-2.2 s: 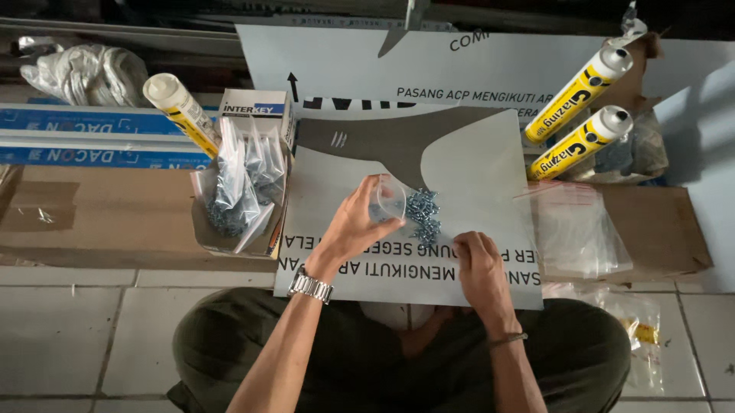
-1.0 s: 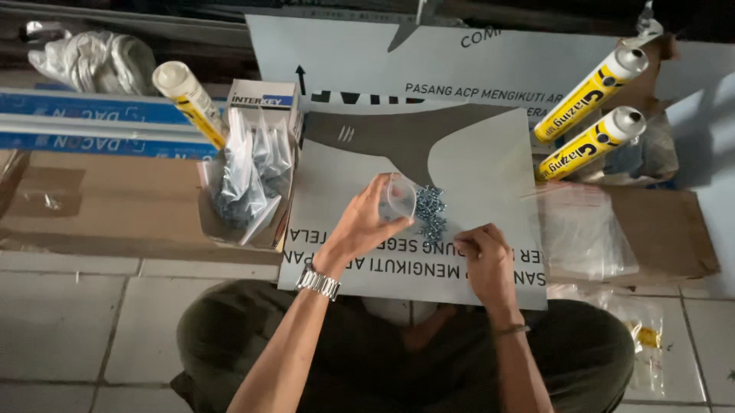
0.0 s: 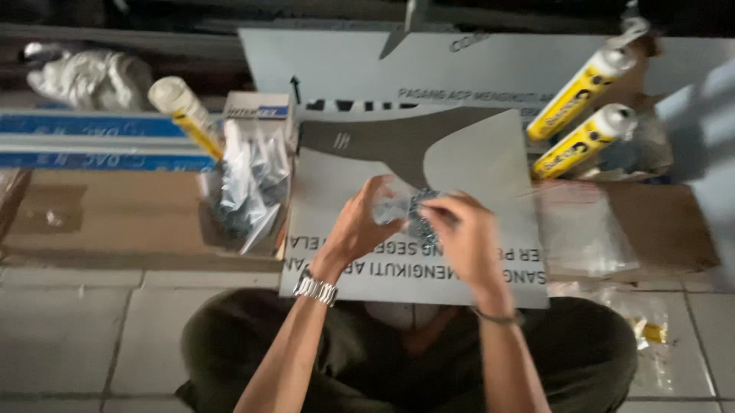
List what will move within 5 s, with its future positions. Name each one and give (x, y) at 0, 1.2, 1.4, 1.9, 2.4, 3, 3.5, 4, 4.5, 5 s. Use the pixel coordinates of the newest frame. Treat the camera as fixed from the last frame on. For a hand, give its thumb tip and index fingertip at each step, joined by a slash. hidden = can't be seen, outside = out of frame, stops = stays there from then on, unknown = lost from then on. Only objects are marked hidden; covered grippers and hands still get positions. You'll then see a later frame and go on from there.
right hand: (419, 210)/(421, 207) (433, 248)/(430, 244) (446, 247)/(443, 243) (417, 194)/(416, 189) (434, 250)/(438, 248) (445, 249)/(442, 244) (434, 234)/(433, 230) (423, 248)/(435, 237) (441, 247)/(441, 245) (412, 184)/(412, 182)

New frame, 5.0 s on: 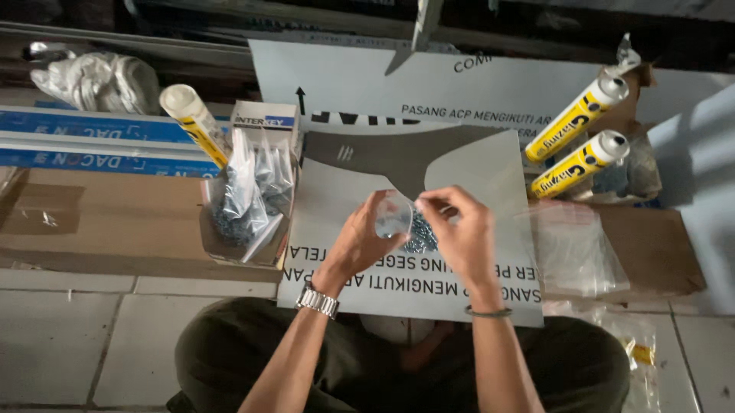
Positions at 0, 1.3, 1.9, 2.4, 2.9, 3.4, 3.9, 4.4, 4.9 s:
clear zip bag of screws: (393, 217) (387, 225) (395, 226) (398, 228) (386, 214) (229, 193) (243, 200) (221, 209) (221, 209)
clear zip bag with red seal: hidden hidden hidden hidden hidden hidden (582, 244) (568, 243) (483, 237)
left hand: (406, 242)/(394, 192) (381, 206)/(386, 211) (376, 208)/(380, 214) (392, 207)/(391, 200) (362, 197)/(365, 200) (230, 195)/(222, 194) (266, 202)/(251, 187) (336, 203)/(331, 188) (457, 250)/(462, 244)
right hand: (418, 200)/(418, 198) (389, 210)/(390, 208) (413, 211)/(417, 218) (410, 209)/(411, 216) (413, 206)/(424, 182) (568, 239)/(574, 229) (554, 244)/(595, 232) (595, 221)/(593, 218) (497, 216)/(497, 211)

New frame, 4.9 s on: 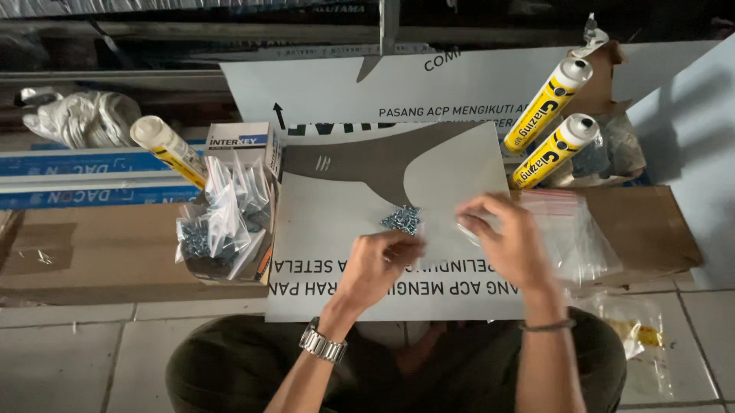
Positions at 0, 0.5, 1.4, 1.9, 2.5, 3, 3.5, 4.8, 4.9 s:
clear zip bag with red seal: (448, 237) (390, 208) (416, 223) (340, 223) (355, 230) (364, 230) stops
left hand: (424, 253)/(429, 246) (426, 222)/(417, 226) (404, 230)/(416, 190) (352, 230)/(341, 207) (367, 246)/(355, 207) (372, 248)/(365, 204) (372, 257)/(367, 206) (381, 252)/(363, 206) (382, 252)/(365, 207)
right hand: (459, 215)/(458, 211) (410, 240)/(412, 219) (401, 229)/(415, 208) (419, 226)/(416, 218) (438, 223)/(436, 217) (431, 226)/(429, 218) (432, 214)/(433, 209) (433, 233)/(429, 230) (433, 234)/(430, 231)

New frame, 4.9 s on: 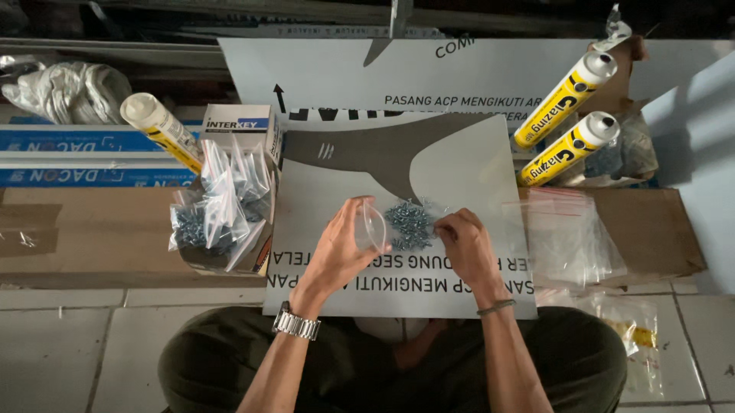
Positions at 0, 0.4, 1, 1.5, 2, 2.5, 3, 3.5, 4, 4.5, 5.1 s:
left hand: (391, 248)/(373, 200) (387, 249)/(373, 199) (384, 250)/(377, 196) (385, 250)/(377, 199) (380, 249)/(374, 198) (381, 253)/(374, 202) (381, 256)/(377, 199) (383, 250)/(376, 202) (374, 250)/(369, 201) (377, 249)/(373, 200) (380, 252)/(370, 202)
right hand: (439, 229)/(437, 226) (432, 231)/(433, 229) (407, 218)/(409, 218) (432, 252)/(430, 241) (440, 248)/(437, 242) (436, 244)/(434, 237) (437, 231)/(433, 227) (451, 204)/(440, 204) (446, 217)/(446, 214) (428, 221)/(429, 215) (428, 214)/(426, 209)

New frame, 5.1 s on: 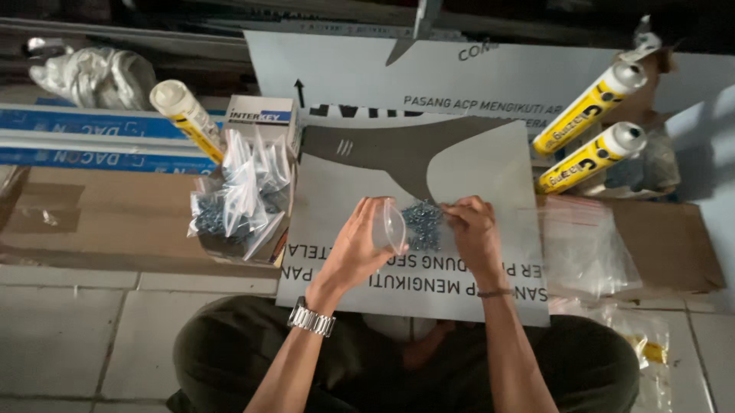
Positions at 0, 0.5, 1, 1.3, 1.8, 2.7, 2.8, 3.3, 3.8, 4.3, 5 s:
right hand: (446, 215)/(445, 209) (449, 221)/(450, 217) (444, 216)/(443, 209) (428, 213)/(420, 203) (441, 248)/(439, 243) (443, 268)/(441, 264) (445, 270)/(442, 266) (413, 227)/(415, 223) (432, 252)/(434, 239) (443, 252)/(447, 245) (418, 233)/(408, 222)

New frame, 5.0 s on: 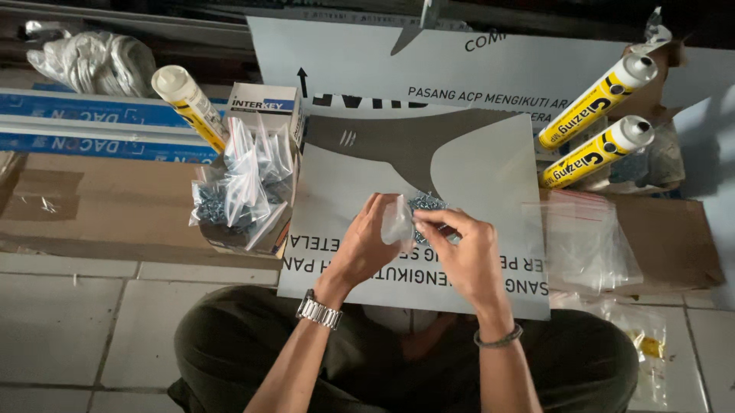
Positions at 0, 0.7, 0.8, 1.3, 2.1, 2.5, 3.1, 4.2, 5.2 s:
clear zip bag with red seal: (397, 223) (379, 217) (376, 215) (382, 219) (394, 222) (395, 225) (398, 223) (394, 220) (387, 223)
left hand: (398, 249)/(402, 202) (399, 238)/(379, 180) (397, 236)/(378, 180) (409, 250)/(381, 179) (412, 249)/(399, 192) (415, 254)/(401, 201) (415, 251)/(403, 194) (413, 250)/(400, 196) (412, 251)/(390, 196)
right hand: (422, 225)/(412, 214) (449, 234)/(450, 231) (451, 232)/(453, 229) (440, 239)/(441, 233) (438, 213)/(442, 205) (440, 251)/(442, 246) (420, 221)/(420, 213) (433, 236)/(437, 231) (416, 256)/(428, 236)

